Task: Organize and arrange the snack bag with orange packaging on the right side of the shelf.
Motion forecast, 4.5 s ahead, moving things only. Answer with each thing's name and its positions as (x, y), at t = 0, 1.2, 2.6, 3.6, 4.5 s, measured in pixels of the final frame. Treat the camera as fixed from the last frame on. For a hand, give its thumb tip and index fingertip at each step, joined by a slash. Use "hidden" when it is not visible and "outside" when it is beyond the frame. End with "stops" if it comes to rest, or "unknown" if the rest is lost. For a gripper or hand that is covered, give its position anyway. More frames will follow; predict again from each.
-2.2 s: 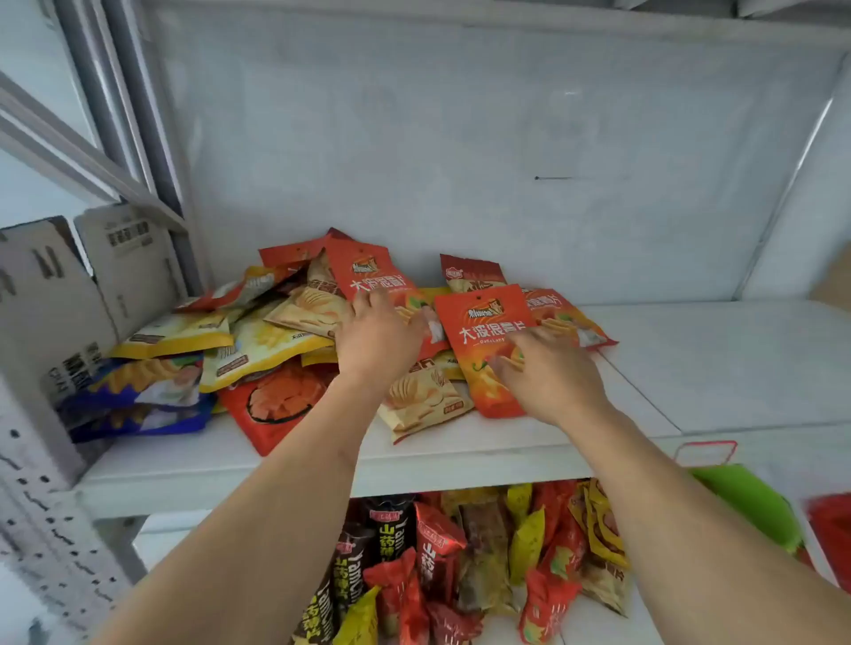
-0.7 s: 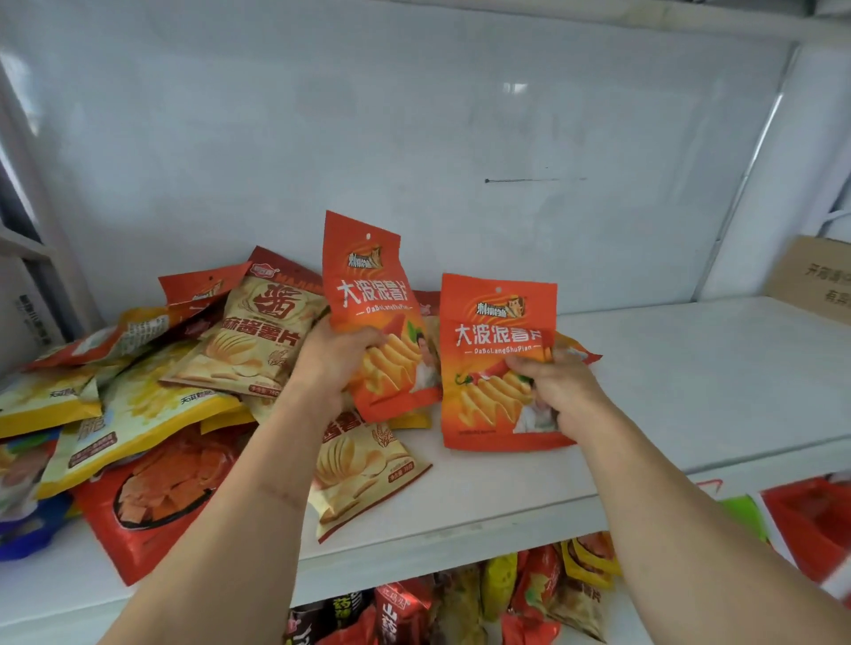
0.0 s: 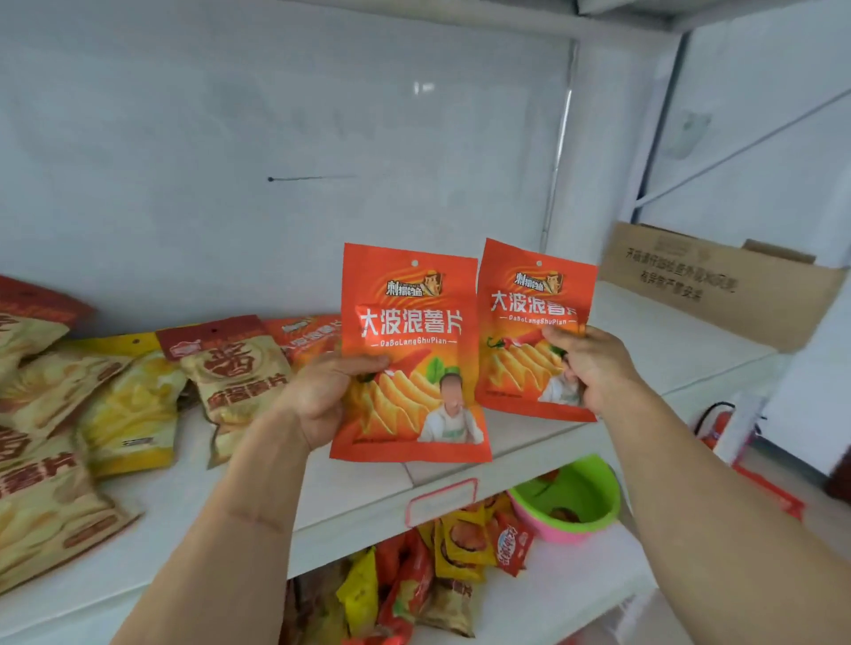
orange wavy chip bag: (535, 330) (625, 268) (608, 239) hidden hidden
orange wavy chip bag: (410, 354) (604, 293) (629, 285) hidden hidden
orange wavy chip bag: (306, 339) (306, 339) (306, 339) (306, 339) (321, 363)
left hand: (392, 366)/(398, 357) (586, 295)/(583, 301) (536, 324)/(541, 323) (321, 338)/(303, 346) (249, 347)/(244, 351)
right hand: (537, 327)/(546, 332) (627, 261)/(620, 277) (568, 295)/(561, 296) (357, 317)/(349, 323) (317, 351)/(363, 341)

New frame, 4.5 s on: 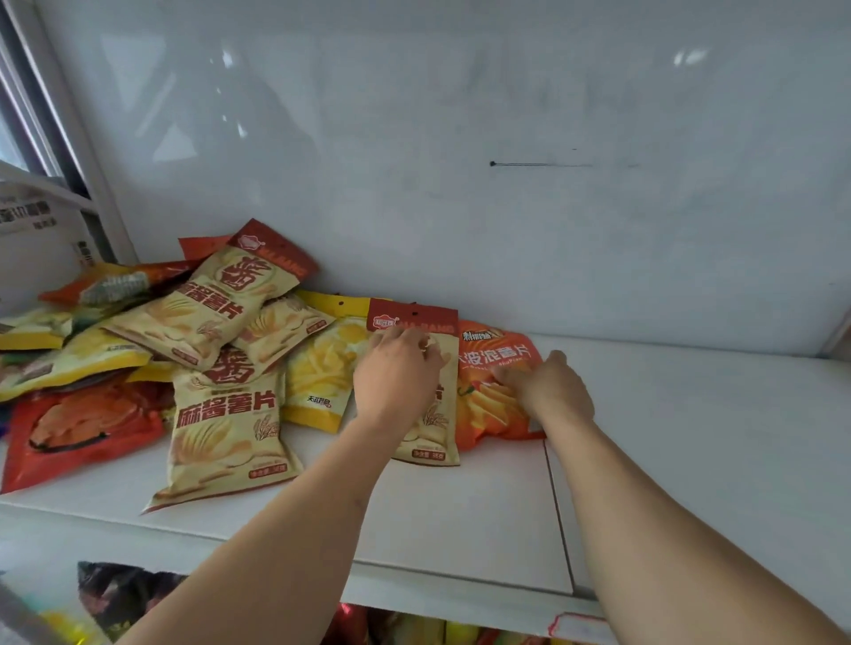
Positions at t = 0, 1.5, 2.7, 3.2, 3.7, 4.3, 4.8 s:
orange wavy chip bag: (496, 383) (368, 282) (253, 284) (263, 289) (273, 277) (486, 319) outside
orange wavy chip bag: (144, 274) (144, 274) (166, 275) (148, 278) (56, 227) (328, 343) (707, 437)
left hand: (428, 342)/(422, 342) (255, 262)/(248, 243) (161, 275)/(143, 304) (164, 292)/(117, 298) (45, 223)/(36, 223) (335, 354)/(337, 341) (687, 430)/(683, 422)
right hand: (493, 363)/(546, 364) (363, 267)/(397, 277) (262, 272)/(281, 286) (268, 275)/(295, 291) (277, 266)/(312, 282) (483, 314)/(506, 323) outside

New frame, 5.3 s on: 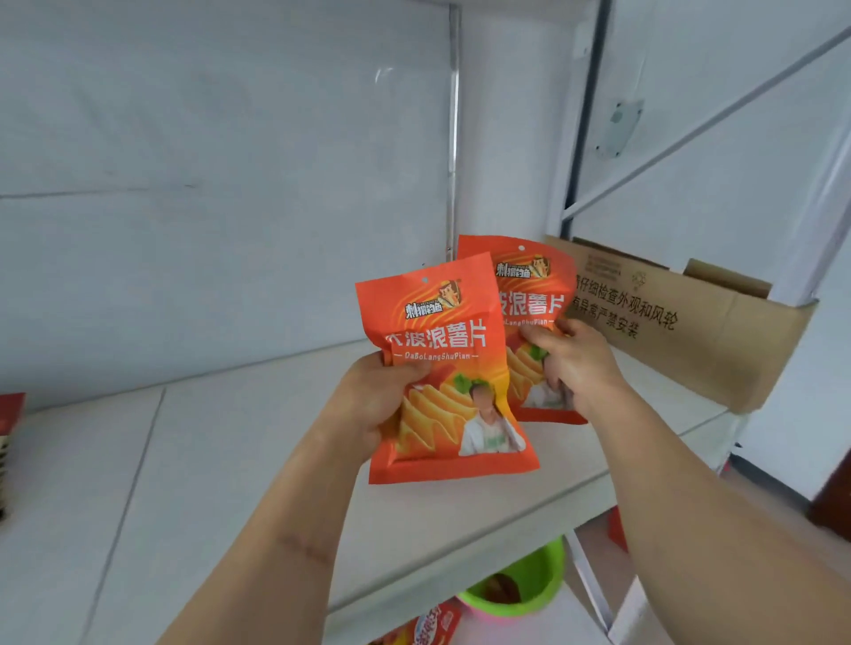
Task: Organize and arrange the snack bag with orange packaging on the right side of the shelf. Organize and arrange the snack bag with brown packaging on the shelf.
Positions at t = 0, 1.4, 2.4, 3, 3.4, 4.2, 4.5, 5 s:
orange wavy chip bag: (524, 327) (534, 283) (525, 272) stops
orange wavy chip bag: (445, 372) (554, 344) (545, 340) stops
left hand: (432, 366)/(435, 362) (554, 332)/(527, 342) (452, 370)/(431, 371) (2, 569)/outside outside outside outside outside
right hand: (518, 327)/(530, 321) (557, 298)/(545, 300) (495, 345)/(487, 334) (134, 489)/(140, 472) outside outside outside outside

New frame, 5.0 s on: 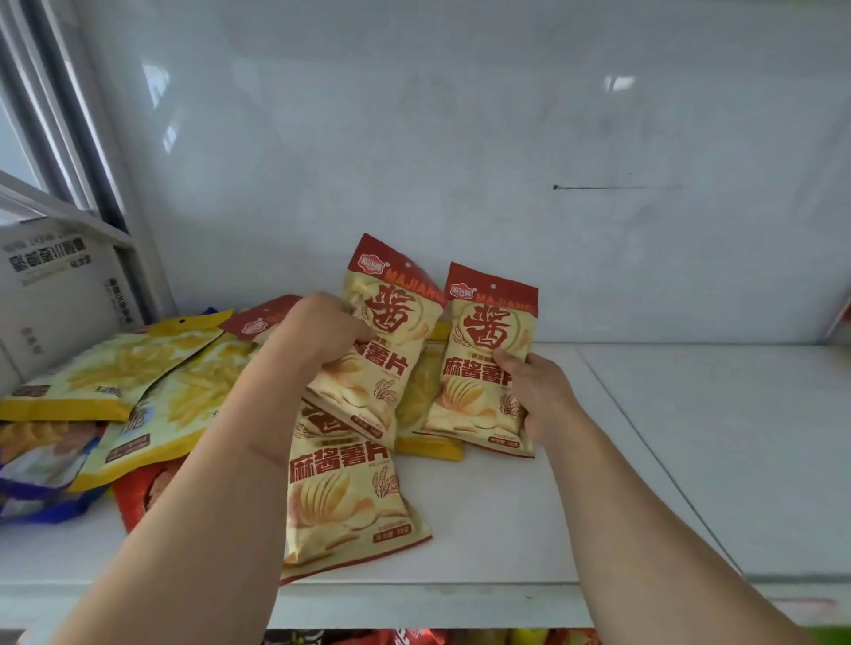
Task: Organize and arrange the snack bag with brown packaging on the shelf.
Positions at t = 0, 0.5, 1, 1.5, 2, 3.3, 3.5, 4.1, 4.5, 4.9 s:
tan and brown Majiang chip bag: (484, 359) (665, 371) (800, 365) (843, 347) (825, 309) (794, 283) stops
tan and brown Majiang chip bag: (376, 339) (522, 352) (643, 367) (700, 378) (736, 386) (715, 299) stops
tan and brown Majiang chip bag: (270, 323) (270, 323) (270, 323) (270, 323) (270, 323) (270, 323) (270, 323) (270, 323) (311, 346) (339, 361)
tan and brown Majiang chip bag: (343, 485) (343, 485) (343, 485) (343, 485) (343, 485) (343, 485) (343, 485) (343, 485) (351, 460) (342, 471)
left hand: (376, 333)/(360, 331) (574, 370)/(575, 362) (716, 364)/(698, 361) (799, 367)/(785, 363) (844, 364)/(820, 368) (729, 363)/(696, 362) (659, 387)/(630, 385) (407, 414)/(381, 408) (352, 426)/(345, 396) (349, 431)/(279, 446)
right hand: (492, 349)/(490, 356) (669, 357)/(663, 365) (808, 356)/(800, 360) outside/(847, 342) outside/(828, 334) (769, 359)/(749, 349) (696, 383)/(675, 372) (464, 368)/(454, 366) (341, 333)/(359, 315) (330, 357)/(355, 352)

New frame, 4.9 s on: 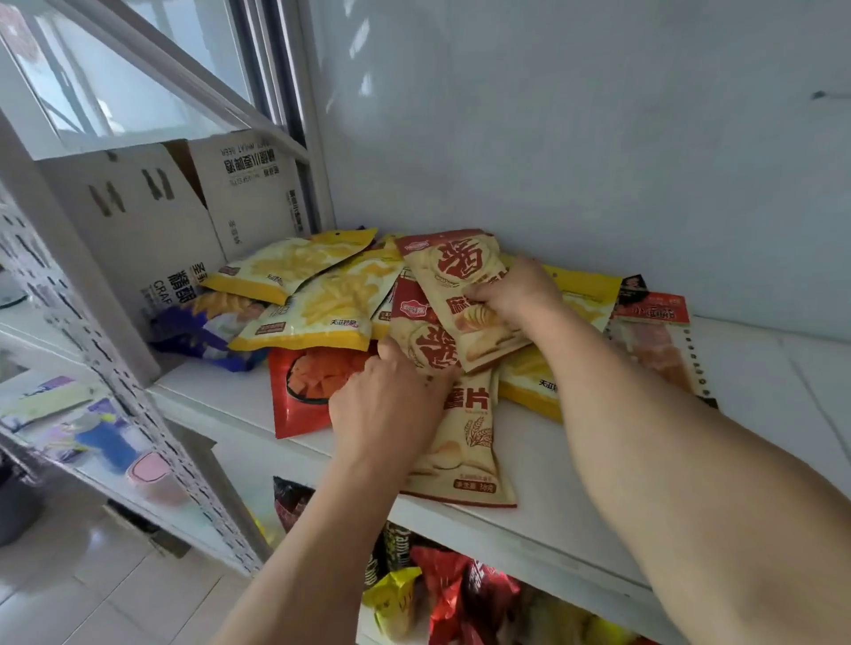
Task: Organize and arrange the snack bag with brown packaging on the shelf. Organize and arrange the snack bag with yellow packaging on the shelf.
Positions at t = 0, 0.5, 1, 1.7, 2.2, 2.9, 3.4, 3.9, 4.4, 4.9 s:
tan and brown Majiang chip bag: (465, 295) (577, 319) outside outside outside outside outside stops
tan and brown Majiang chip bag: (445, 396) (475, 404) (702, 481) outside outside outside outside outside outside outside
left hand: (459, 360)/(393, 358) (483, 381)/(459, 372) (724, 470)/(678, 429) outside outside outside outside outside outside outside/(806, 429)
right hand: (456, 285)/(483, 287) (564, 305)/(581, 309) outside outside outside outside outside outside outside outside

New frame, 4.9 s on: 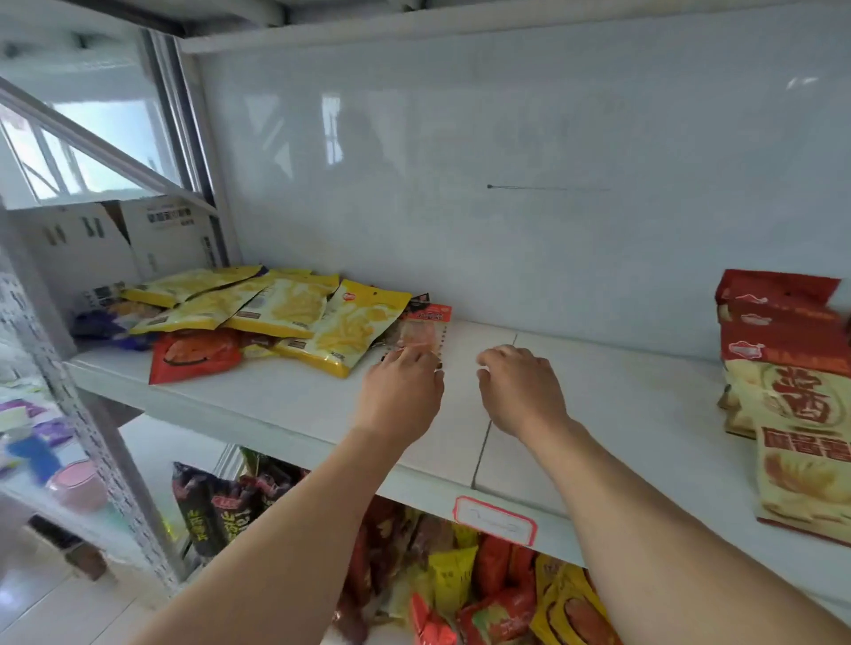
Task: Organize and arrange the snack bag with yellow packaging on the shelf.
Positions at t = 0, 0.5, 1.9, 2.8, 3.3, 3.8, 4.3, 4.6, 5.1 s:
yellow fries snack bag: (348, 326) (348, 326) (353, 329) (389, 316) (499, 334) (632, 353) (635, 350) (637, 336) (631, 301)
yellow fries snack bag: (286, 305) (286, 305) (310, 315) (334, 304) (424, 329) (544, 363) (566, 385) (591, 383) (611, 376)
left hand: (437, 367)/(432, 358) (327, 328)/(325, 323) (305, 308)/(267, 281) (312, 297)/(297, 267) (398, 325)/(411, 317) (530, 355)/(534, 351) (565, 375)/(560, 370) (586, 370)/(575, 364) (614, 360)/(586, 360)
right hand: (484, 366)/(480, 362) (368, 336)/(376, 349) (354, 318)/(372, 316) (388, 311)/(400, 304) (500, 323)/(511, 319) (644, 341)/(644, 349) (656, 333)/(657, 347) (676, 314)/(667, 336) (641, 322)/(651, 346)

